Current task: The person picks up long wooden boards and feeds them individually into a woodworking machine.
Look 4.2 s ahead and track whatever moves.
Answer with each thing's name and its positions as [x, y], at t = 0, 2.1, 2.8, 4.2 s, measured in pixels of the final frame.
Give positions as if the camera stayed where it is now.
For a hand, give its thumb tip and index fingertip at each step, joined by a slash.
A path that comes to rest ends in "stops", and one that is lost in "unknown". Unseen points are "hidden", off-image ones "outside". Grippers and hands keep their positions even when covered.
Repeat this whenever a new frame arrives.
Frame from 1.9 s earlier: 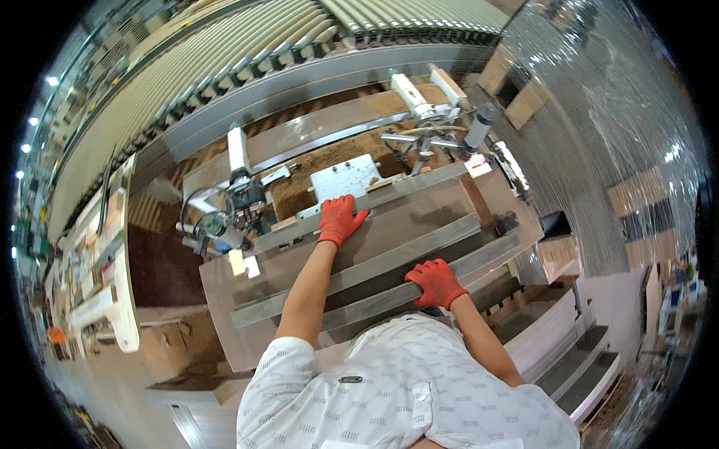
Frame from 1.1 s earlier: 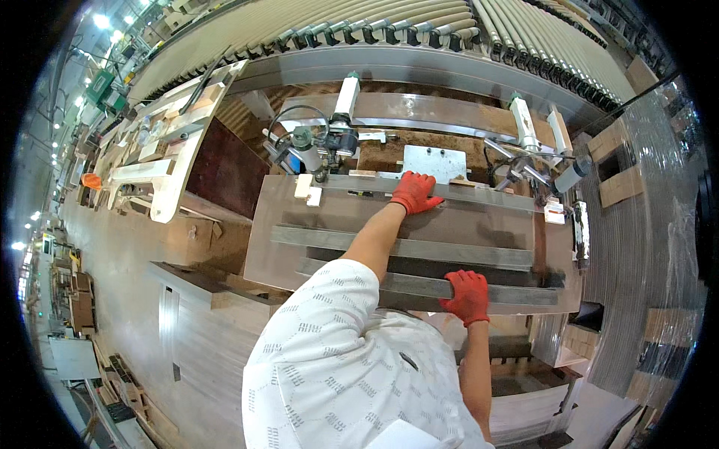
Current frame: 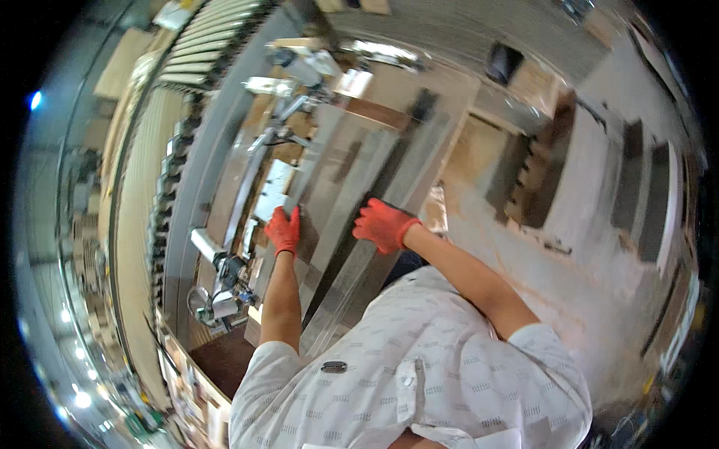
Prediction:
long grey wooden board: [294, 208] [332, 236] [340, 251] [347, 243]
left hand: [297, 209]/[283, 211] [326, 255]/[305, 241] [302, 319]/[283, 307] [325, 285]/[301, 270]
right hand: [379, 247]/[366, 234] [389, 156]/[357, 140] [381, 157]/[366, 137] [399, 212]/[379, 195]

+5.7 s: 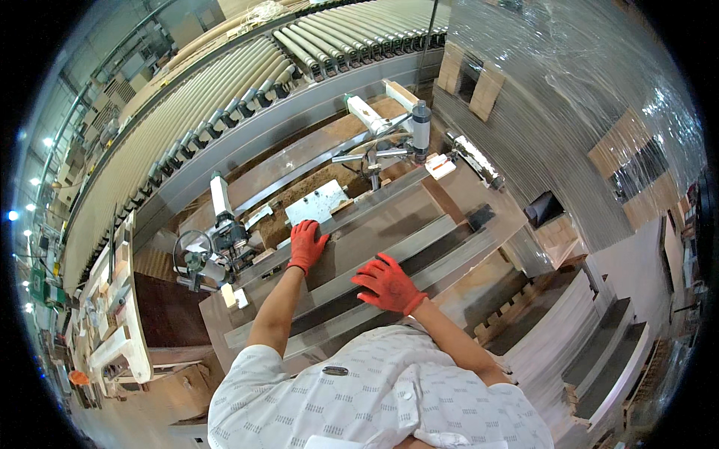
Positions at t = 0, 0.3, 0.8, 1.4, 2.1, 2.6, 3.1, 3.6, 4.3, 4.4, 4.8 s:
long grey wooden board: [326, 228] [323, 229] [322, 230] [321, 234] [323, 227] [330, 219] [328, 221] [325, 225] [335, 228] [340, 236] [347, 273]
left hand: [327, 237]/[317, 225] [337, 231]/[320, 226] [343, 231]/[324, 229] [343, 231]/[324, 227] [336, 229]/[318, 228] [332, 227]/[314, 225] [332, 230]/[316, 224] [332, 233]/[320, 223] [336, 240]/[327, 225] [344, 247]/[336, 230] [338, 292]/[328, 272]
right hand: [360, 299]/[354, 281] [358, 308]/[347, 289] [413, 263]/[393, 245] [421, 254]/[407, 237] [402, 292]/[396, 257] [474, 404]/[450, 447] [384, 330]/[358, 302] [390, 310]/[382, 291] [388, 309]/[381, 291] [388, 309]/[380, 290] [385, 314]/[375, 292]

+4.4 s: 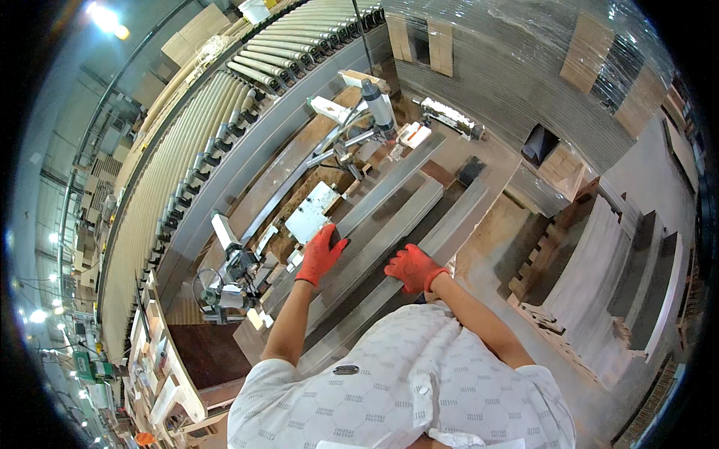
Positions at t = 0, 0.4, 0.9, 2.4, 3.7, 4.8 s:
long grey wooden board: [340, 232] [355, 265] [366, 253] stops
long grey wooden board: [391, 286] [390, 290] [376, 272] [320, 220] [326, 225] [331, 225]
left hand: [345, 242]/[333, 228] [349, 287]/[335, 270] [372, 293]/[353, 267] [320, 232]/[306, 227] [329, 231]/[314, 226] [334, 231]/[318, 224]
right hand: [406, 290]/[393, 273] [403, 295]/[387, 277] [388, 280]/[368, 261] [393, 275]/[396, 265] [398, 271]/[396, 258] [405, 270]/[402, 259]

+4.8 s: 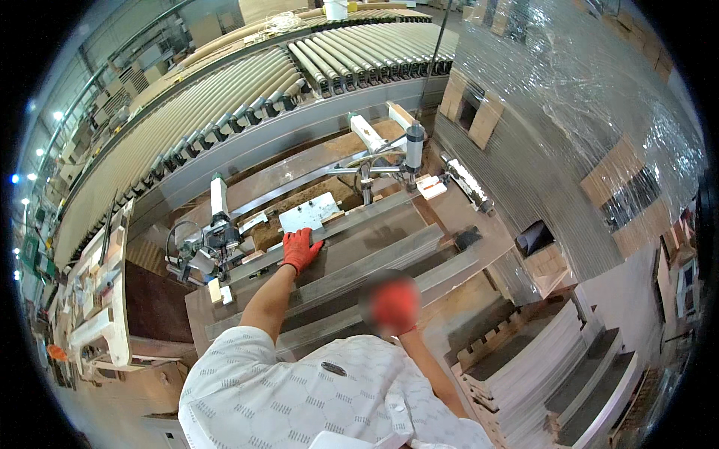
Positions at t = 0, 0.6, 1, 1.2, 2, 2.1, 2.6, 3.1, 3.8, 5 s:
long grey wooden board: [317, 237] [317, 228] [328, 243] [334, 268] [338, 280] stops
long grey wooden board: [368, 309] [368, 309] [368, 309] [368, 309] [368, 309] [362, 293] [318, 244] [313, 239] stops
left hand: [322, 243]/[310, 231] [317, 241]/[310, 228] [331, 255]/[324, 242] [326, 286]/[317, 267] [340, 308]/[331, 279] [351, 310]/[340, 279] [320, 258]/[311, 242] [314, 247]/[306, 234] [332, 241]/[315, 234] [334, 238]/[317, 229]
right hand: [376, 304]/[378, 293] [376, 303]/[378, 293] [376, 306]/[378, 295] [375, 308]/[377, 296] [364, 320]/[378, 290] [363, 306]/[378, 273] [373, 296]/[378, 281] [379, 302]/[382, 293] [387, 299]/[387, 292] [391, 295]/[391, 289]

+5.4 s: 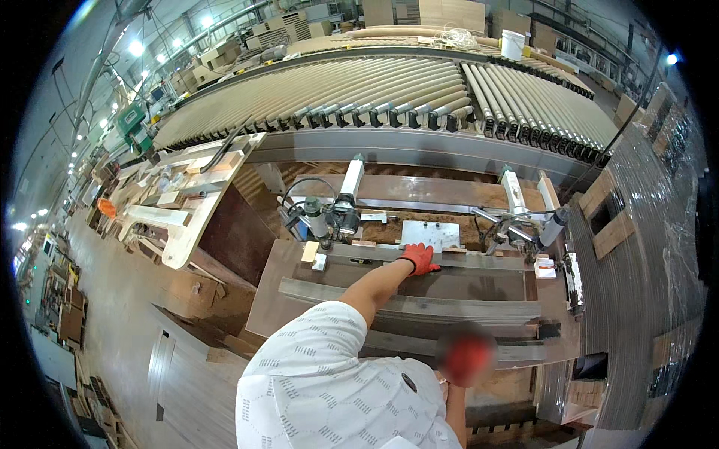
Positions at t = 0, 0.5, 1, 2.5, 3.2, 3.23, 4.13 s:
long grey wooden board: [425, 258] [429, 262] [427, 260] [416, 308] [428, 310] stops
long grey wooden board: [410, 345] [410, 345] [410, 345] [412, 352] [431, 284] [427, 278] [413, 261]
left hand: [439, 270]/[427, 253] [439, 273]/[429, 257] [429, 270]/[424, 256] [399, 325]/[407, 300] [429, 307]/[437, 280] [429, 301]/[436, 275] [417, 271]/[418, 256]
right hand: [458, 346]/[462, 340] [454, 352]/[468, 343] [450, 353]/[461, 342] [424, 370]/[444, 353] [465, 333]/[485, 324] [465, 334]/[483, 326] [457, 354]/[467, 348]

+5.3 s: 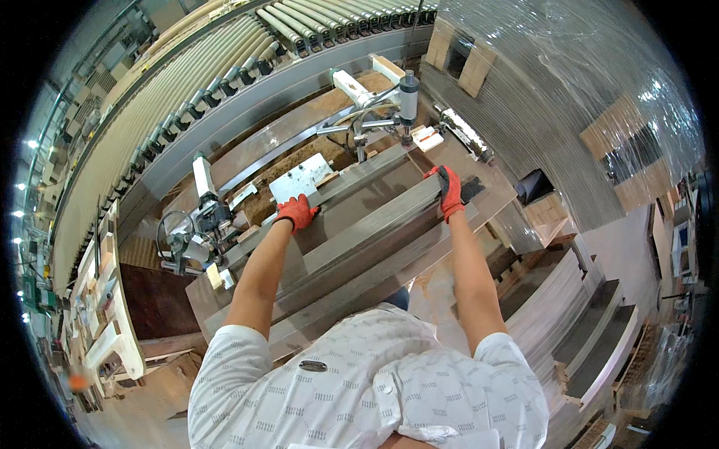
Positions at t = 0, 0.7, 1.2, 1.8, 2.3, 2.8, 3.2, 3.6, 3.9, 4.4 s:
long grey wooden board: [315, 200] [312, 197] [314, 197] [315, 197] [306, 196] [331, 199] [332, 248] [340, 241] stops
long grey wooden board: [365, 282] [365, 282] [365, 282] [365, 282] [365, 282] [365, 282] [369, 276] [379, 276] [374, 241] [308, 205]
left hand: [318, 210]/[300, 201] [317, 206]/[300, 199] [318, 206]/[302, 198] [323, 211]/[312, 196] [306, 205]/[297, 192] [326, 216]/[321, 195] [313, 272]/[306, 248] [328, 276]/[316, 241] [354, 277]/[340, 238] [306, 222]/[296, 206]
right hand: [442, 167]/[431, 172] [440, 171]/[426, 175] [454, 170]/[440, 165] [381, 271]/[380, 258] [372, 271]/[372, 260] [376, 275]/[378, 262] [378, 289]/[377, 260] [384, 294]/[386, 263] [383, 261]/[392, 227] [422, 235]/[431, 226]

